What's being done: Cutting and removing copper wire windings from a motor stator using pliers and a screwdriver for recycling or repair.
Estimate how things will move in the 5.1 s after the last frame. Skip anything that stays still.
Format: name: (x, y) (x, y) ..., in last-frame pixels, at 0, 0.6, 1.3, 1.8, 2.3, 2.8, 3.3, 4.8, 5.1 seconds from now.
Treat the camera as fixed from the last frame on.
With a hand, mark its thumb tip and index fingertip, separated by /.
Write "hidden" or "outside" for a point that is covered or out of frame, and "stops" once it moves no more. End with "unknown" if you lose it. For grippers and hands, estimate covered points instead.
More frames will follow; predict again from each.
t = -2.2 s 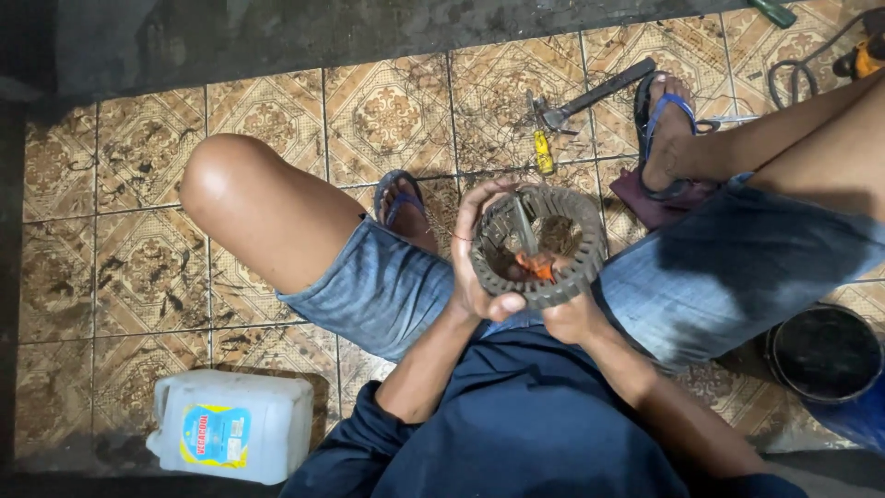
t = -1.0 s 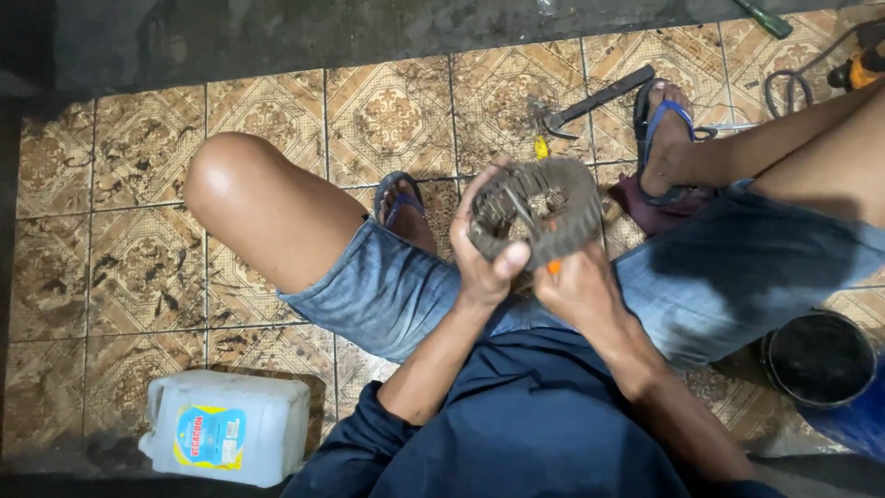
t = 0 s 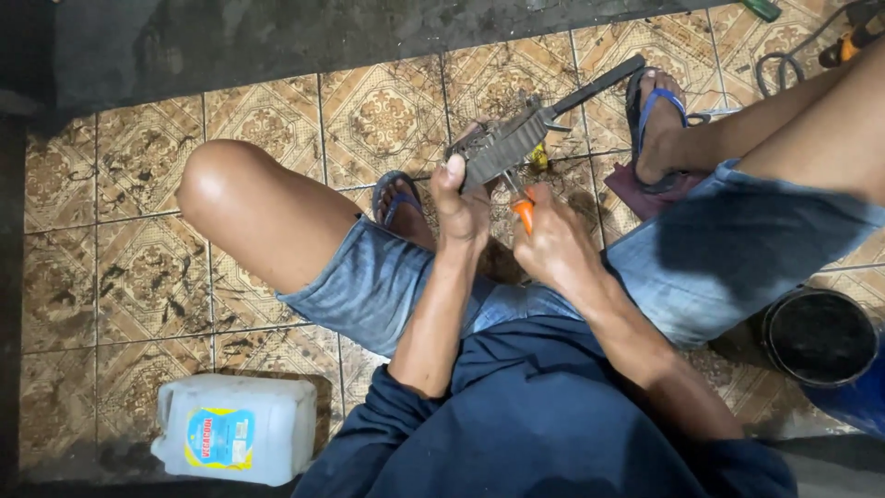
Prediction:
left hand: (452, 157)/(473, 132) (442, 164)/(478, 125) (440, 147)/(458, 129) (429, 147)/(482, 141) (425, 154)/(471, 139) (438, 145)/(460, 136) (426, 142)/(478, 135) (417, 151)/(470, 134) (420, 164)/(450, 147)
right hand: (523, 225)/(526, 215) (518, 217)/(503, 216) (516, 211)/(520, 189) (507, 231)/(505, 223) (506, 220)/(505, 223) (516, 213)/(520, 197) (528, 222)/(518, 215) (518, 232)/(522, 209) (518, 235)/(528, 236)

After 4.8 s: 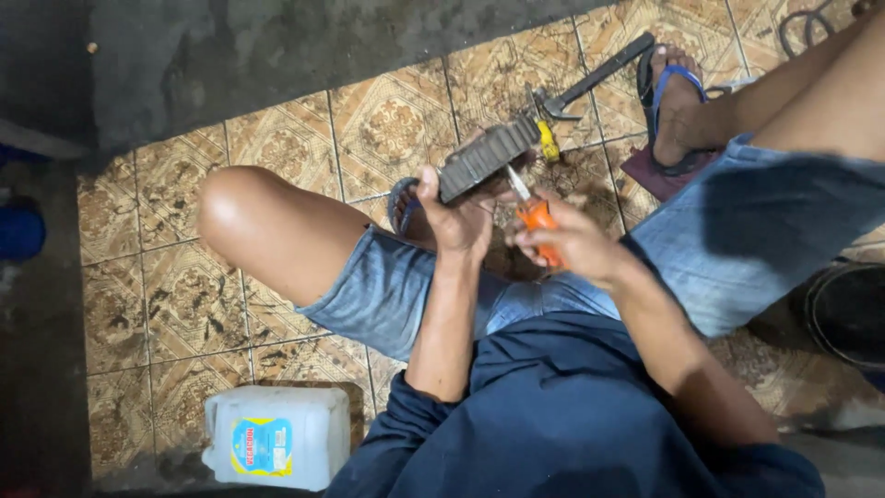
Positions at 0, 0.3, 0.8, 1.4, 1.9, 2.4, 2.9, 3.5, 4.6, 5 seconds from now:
ring-shaped metal motor stator: (485, 159) (486, 158) (481, 152) (500, 168) (522, 210) (539, 202) (527, 201) (534, 179) (530, 188) (509, 186)
orange-handled pliers: (535, 214) (533, 210) (528, 207) (524, 208) (546, 230) (558, 219) (541, 218) (563, 212) (551, 200) (550, 226)
left hand: (416, 161)/(467, 140) (423, 173)/(452, 154) (418, 175)/(449, 152) (496, 216)/(468, 139) (498, 276)/(498, 143) (550, 279)/(509, 149) (542, 268)/(493, 148) (552, 237)/(481, 139) (540, 232)/(503, 135) (473, 215)/(491, 139)
right hand: (523, 231)/(526, 208) (523, 234)/(533, 234) (523, 228)/(535, 230) (517, 226)/(534, 220) (565, 250)/(599, 262) (573, 235)/(567, 240) (520, 241)/(523, 227) (545, 243)/(547, 230) (538, 233)/(537, 213) (556, 234)/(540, 239)

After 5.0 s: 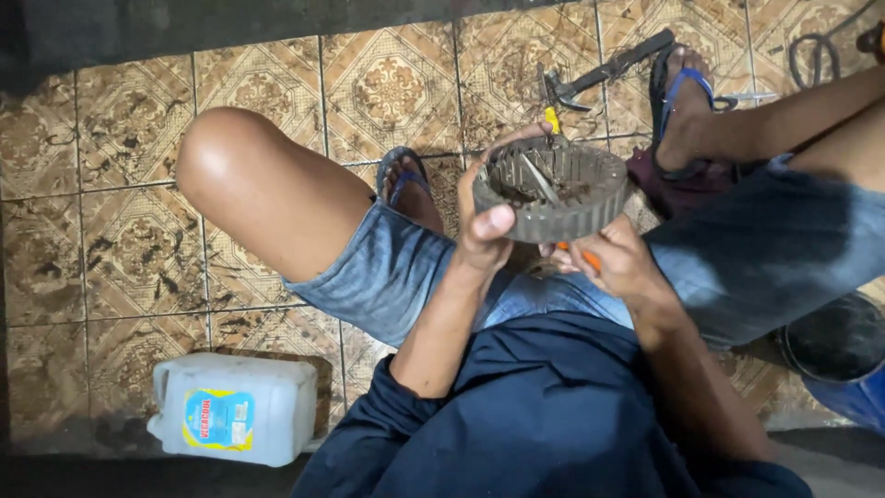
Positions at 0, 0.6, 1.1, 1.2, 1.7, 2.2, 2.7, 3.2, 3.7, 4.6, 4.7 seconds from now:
ring-shaped metal motor stator: (550, 190) (533, 145) (530, 149) (522, 145) (521, 151) (523, 145) (515, 132) (514, 130) (524, 146) (518, 169) (505, 168)
orange-handled pliers: (568, 228) (548, 205) (543, 214) (545, 212) (543, 213) (536, 207) (536, 197) (545, 185) (557, 194) (569, 244) (564, 246)
left hand: (509, 219)/(534, 130) (480, 132)/(503, 135) (477, 144)/(504, 130) (457, 140)/(497, 135) (456, 133)/(505, 114) (456, 139)/(494, 104) (477, 145)/(485, 116) (466, 144)/(491, 130) (477, 157)/(504, 118) (446, 208)/(485, 97) (438, 196)/(479, 93)
right hand: (574, 238)/(555, 241) (528, 219)/(560, 243) (529, 228)/(557, 253) (539, 226)/(567, 262) (559, 202)/(575, 242) (518, 220)/(524, 235) (528, 219)/(539, 218) (532, 206)/(568, 207) (549, 197)/(574, 241) (583, 245)/(586, 284) (582, 244)/(547, 252)

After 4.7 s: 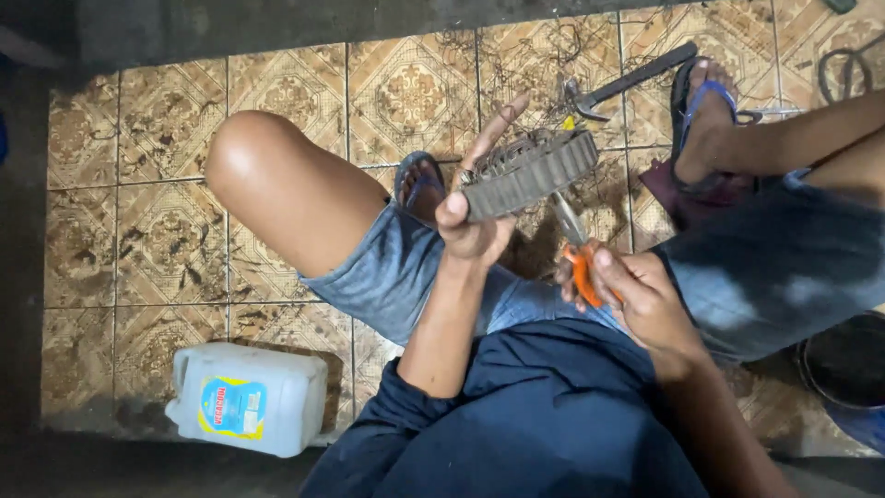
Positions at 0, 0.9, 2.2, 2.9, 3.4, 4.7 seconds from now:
ring-shaped metal motor stator: (526, 174) (521, 171) (543, 154) (516, 151) (519, 167) (500, 173)
orange-handled pliers: (582, 255) (583, 249) (568, 242) (563, 215) (543, 249) (549, 252)
left hand: (457, 200)/(503, 98) (456, 211)/(497, 102) (491, 194)/(529, 97) (464, 189)/(513, 117) (456, 206)/(512, 127) (415, 203)/(510, 130)
right hand: (600, 253)/(564, 259) (604, 244)/(591, 281) (589, 241)/(555, 242) (566, 227)/(565, 244) (570, 238)/(562, 262) (571, 253)/(530, 260)

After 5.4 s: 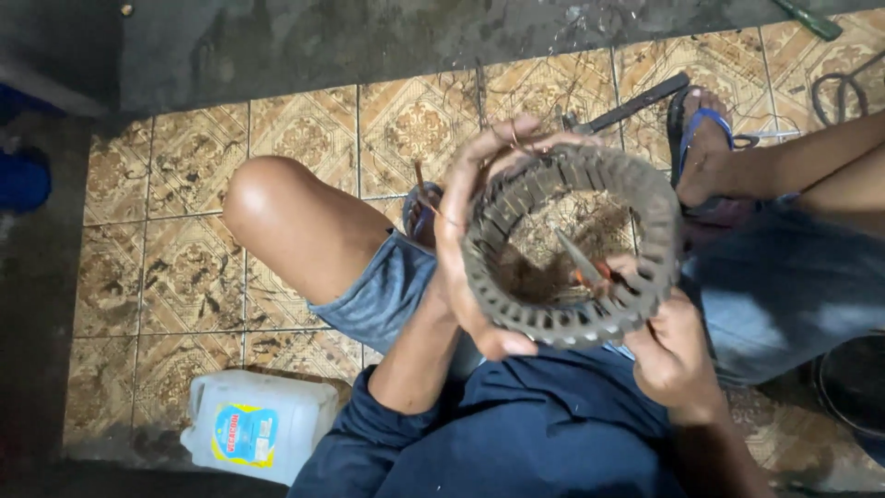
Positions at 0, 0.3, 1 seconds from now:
ring-shaped metal motor stator: (571, 243) (587, 248) (564, 187)
orange-handled pliers: (593, 274) (599, 274) (609, 286)
left hand: (532, 324)/(513, 122) (561, 333)/(544, 127) (444, 197)/(547, 115)
right hand: (622, 324)/(593, 286) (618, 295)/(597, 263) (597, 297)/(596, 287)

